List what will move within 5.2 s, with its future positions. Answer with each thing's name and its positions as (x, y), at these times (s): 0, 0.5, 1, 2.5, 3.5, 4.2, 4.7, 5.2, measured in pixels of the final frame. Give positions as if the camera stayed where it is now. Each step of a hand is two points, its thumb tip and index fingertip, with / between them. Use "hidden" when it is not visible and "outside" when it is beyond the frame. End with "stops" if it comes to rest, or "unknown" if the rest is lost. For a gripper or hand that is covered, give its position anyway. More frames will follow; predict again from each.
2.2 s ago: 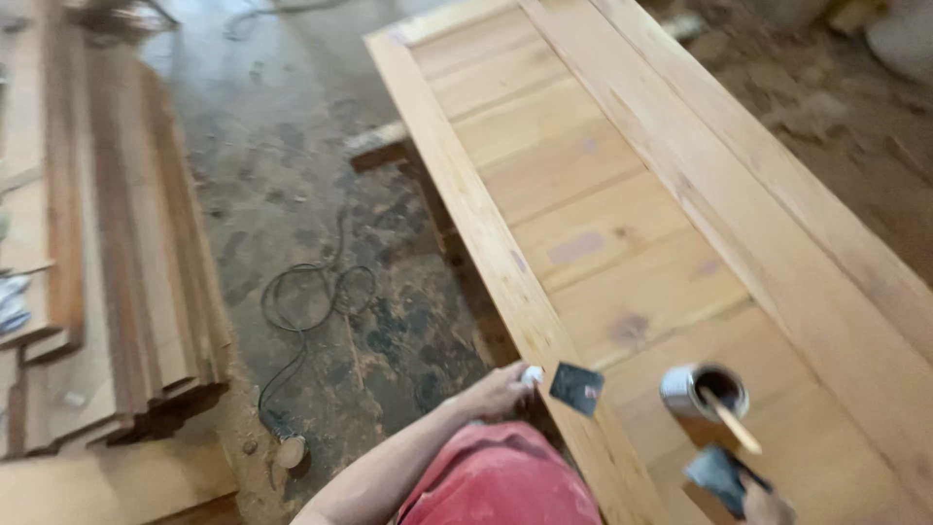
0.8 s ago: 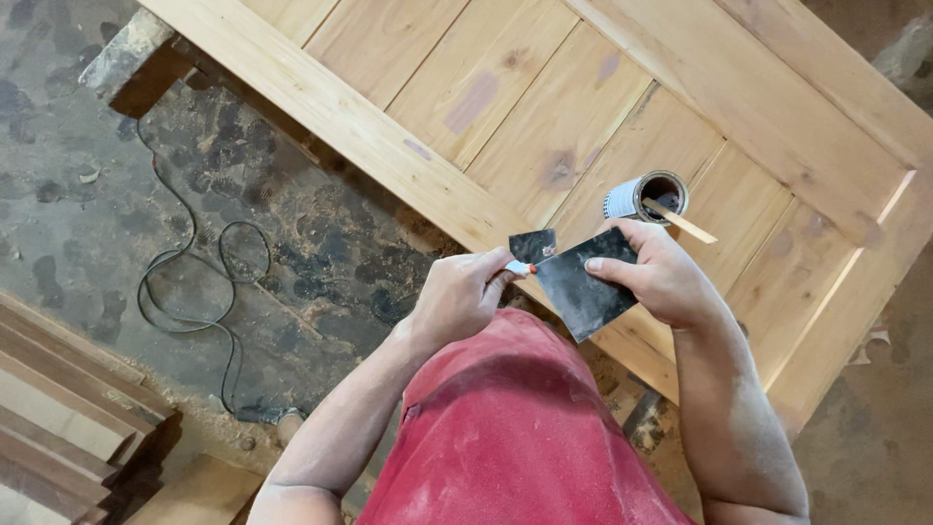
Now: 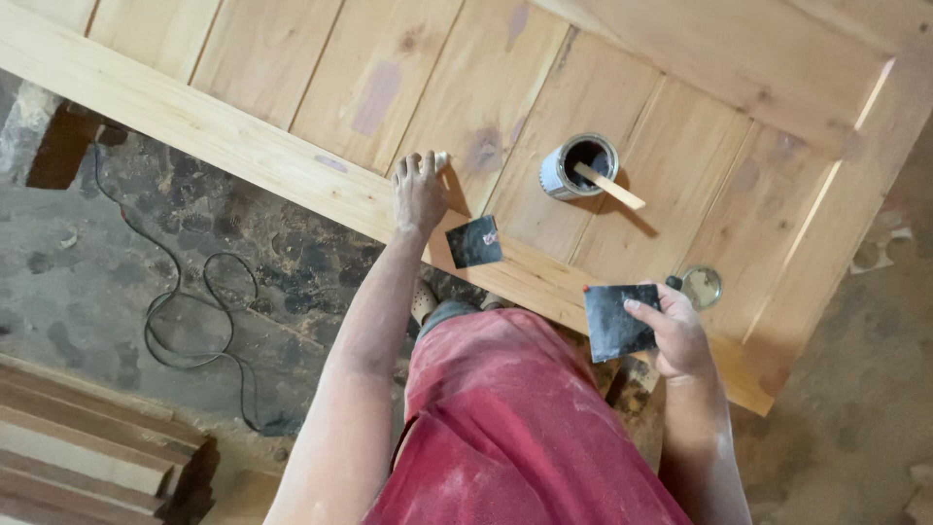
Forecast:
dark metal scraper blade: (621, 321) (607, 329) (629, 414) outside outside outside outside outside
dark metal scraper blade with pink putty: (474, 242) (484, 242) (510, 267) outside outside outside outside outside
left hand: (440, 186)/(437, 156) (469, 271)/(475, 219) (501, 269)/(504, 258) outside outside outside outside outside
right hand: (626, 305)/(625, 297) (617, 316)/(609, 299) (633, 410)/(633, 392) outside outside outside outside outside

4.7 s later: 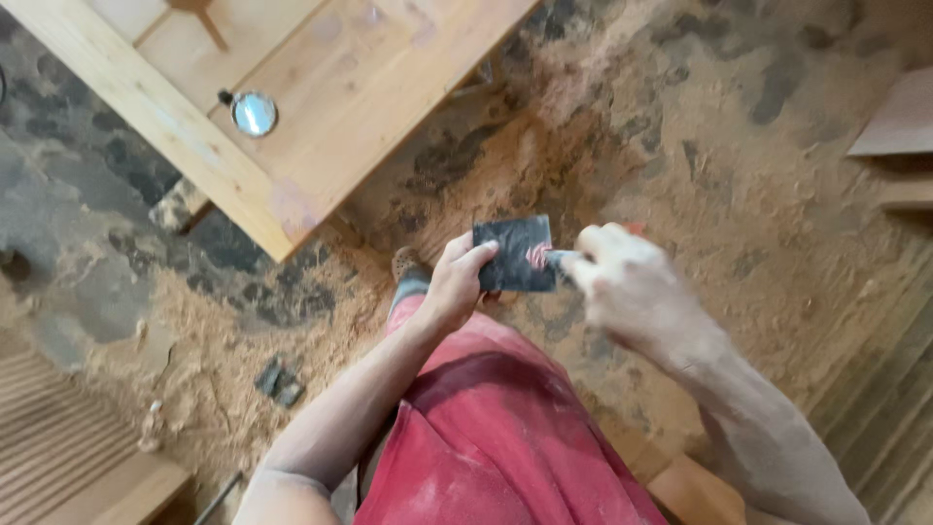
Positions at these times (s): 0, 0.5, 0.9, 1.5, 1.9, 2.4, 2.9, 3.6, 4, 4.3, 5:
dark metal scraper blade: (563, 261) (474, 151) (420, 81) outside outside outside outside outside (336, 1) (328, 5) (325, 16)
dark metal scraper blade with pink putty: (513, 254) (464, 149) (412, 86) outside outside (328, 14) (298, 6) (268, 29) (267, 32) (267, 38) (262, 43)
left hand: (493, 243)/(505, 249) (449, 137)/(462, 144) (396, 81)/(406, 84) outside (342, 4)/(356, 0) (314, 28)/(320, 21) (284, 8)/(296, 13) (251, 32)/(264, 33) (249, 33)/(266, 38) (250, 40)/(265, 44) (246, 47)/(258, 49)
right hand: (578, 292)/(561, 277) (493, 165)/(476, 144) (448, 74)/(419, 69) outside outside outside outside outside (350, 1)/outside (341, 10)/(320, 2) (337, 22)/(318, 12)

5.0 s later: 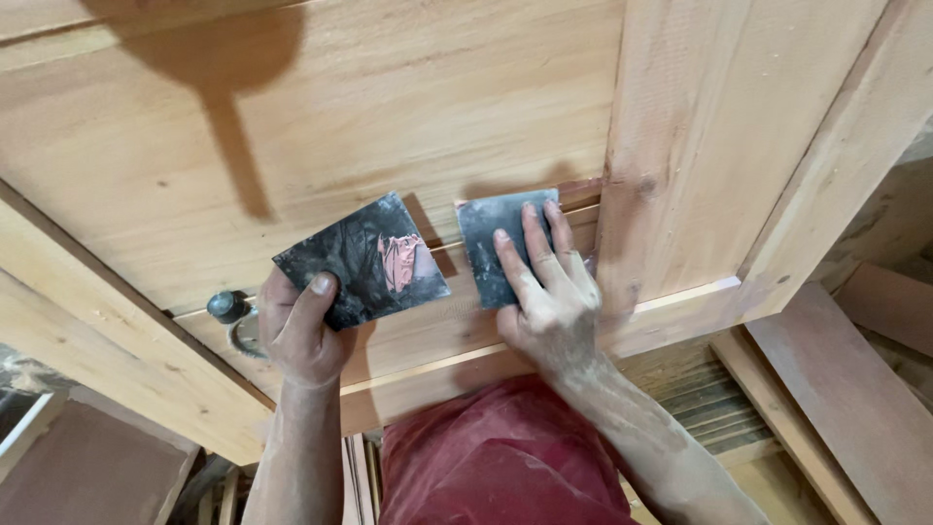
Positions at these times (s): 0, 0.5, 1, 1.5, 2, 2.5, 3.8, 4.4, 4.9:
dark metal scraper blade: (510, 245) (502, 257) (523, 260) (509, 260) (554, 229) (554, 234) (552, 235) (545, 236) (523, 253)
dark metal scraper blade with pink putty: (362, 261) (357, 264) (335, 276) (341, 269) (335, 267) (341, 273) (345, 297) (352, 300) (374, 309)
left hand: (323, 275)/(344, 256) (319, 283)/(338, 262) (291, 298)/(313, 261) (300, 291)/(320, 252) (293, 292)/(317, 259) (298, 292)/(322, 259) (308, 315)/(322, 296) (324, 314)/(330, 300) (333, 330)/(356, 298)
right hand: (522, 290)/(504, 237) (514, 301)/(493, 250) (546, 290)/(528, 239) (524, 288)/(505, 241) (543, 255)/(545, 211) (566, 266)/(554, 209) (558, 255)/(550, 212) (555, 266)/(543, 215) (540, 283)/(521, 238)

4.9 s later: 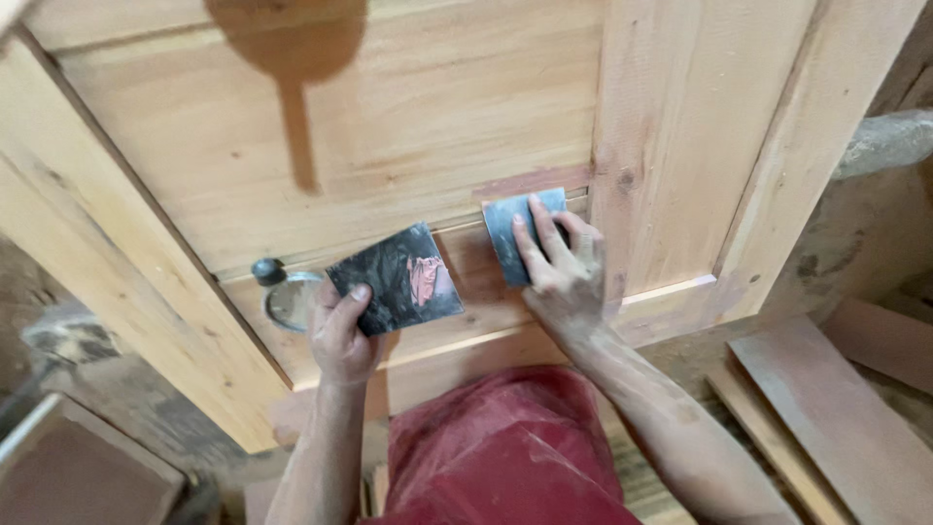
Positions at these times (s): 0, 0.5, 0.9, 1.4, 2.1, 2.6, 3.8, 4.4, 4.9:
dark metal scraper blade: (525, 233) (522, 236) (530, 239) (548, 327) (637, 221) (607, 225) (601, 344) (616, 345) (608, 334)
dark metal scraper blade with pink putty: (395, 279) (403, 286) (406, 286) (438, 304) (470, 268) (456, 291) (487, 358) (518, 381) (528, 390)
left hand: (360, 294)/(379, 269) (370, 296)/(386, 273) (372, 301)/(389, 278) (406, 297)/(422, 274) (439, 268)/(459, 264) (430, 290)/(444, 288) (462, 362)/(474, 358) (496, 384)/(505, 379) (508, 394)/(518, 382)
right hand: (539, 261)/(522, 219) (527, 253)/(510, 220) (531, 255)/(518, 223) (561, 320)/(527, 300) (659, 240)/(626, 209) (627, 236)/(609, 197) (597, 364)/(595, 337) (631, 359)/(627, 331) (615, 353)/(611, 326)

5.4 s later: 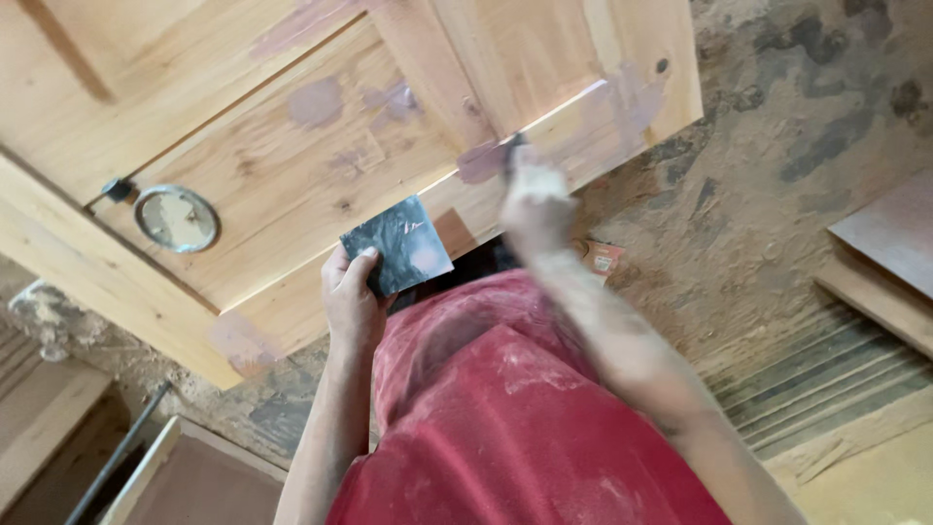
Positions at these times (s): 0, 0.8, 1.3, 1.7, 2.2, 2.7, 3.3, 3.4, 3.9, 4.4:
dark metal scraper blade: (512, 156) (636, 104) (632, 106) (660, 104) (580, 213) (529, 238) (453, 275) (431, 288) (379, 325) (379, 312)
dark metal scraper blade with pink putty: (397, 246) (436, 232) (463, 223) (474, 224) (491, 208) (483, 255) (313, 370) (315, 376) (320, 393) (319, 400)
left hand: (371, 251)/(379, 234) (410, 233)/(420, 223) (437, 217)/(445, 217) (450, 218)/(456, 220) (467, 215)/(474, 205) (456, 252)/(455, 235) (301, 386)/(298, 380) (302, 392)/(301, 386) (309, 404)/(304, 394) (309, 413)/(307, 406)
right hand: (523, 178)/(524, 153) (649, 122)/(649, 85) (664, 110)/(644, 85) (680, 118)/(660, 99) (588, 225)/(573, 190) (566, 245)/(518, 231) (463, 278)/(434, 268) (446, 292)/(415, 284) (397, 332)/(374, 319) (398, 324)/(372, 301)

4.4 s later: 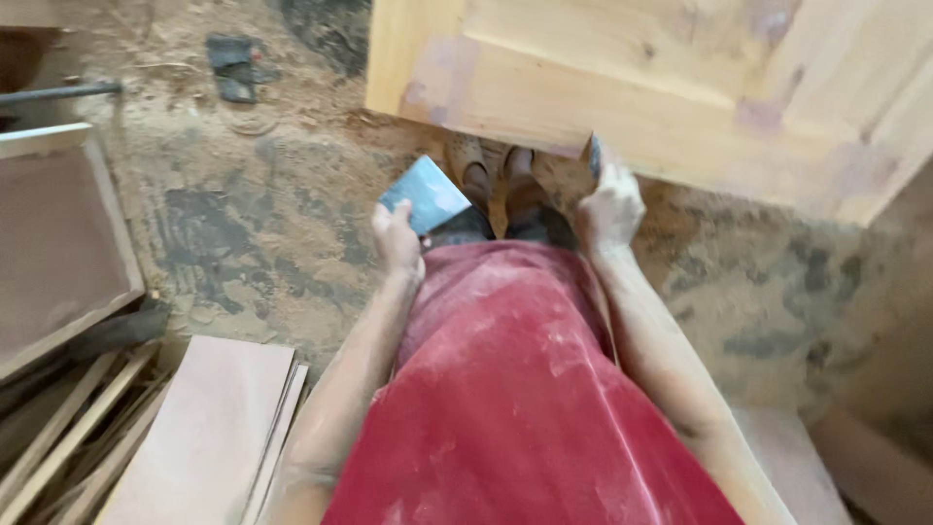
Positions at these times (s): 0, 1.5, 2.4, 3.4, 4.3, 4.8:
dark metal scraper blade: (593, 157) outside outside outside outside outside
dark metal scraper blade with pink putty: (424, 195) (434, 103) outside outside hidden hidden
left hand: (406, 198)/(407, 192) (408, 108)/(410, 93) outside outside unknown
right hand: (595, 181)/(603, 142) outside outside outside outside outside

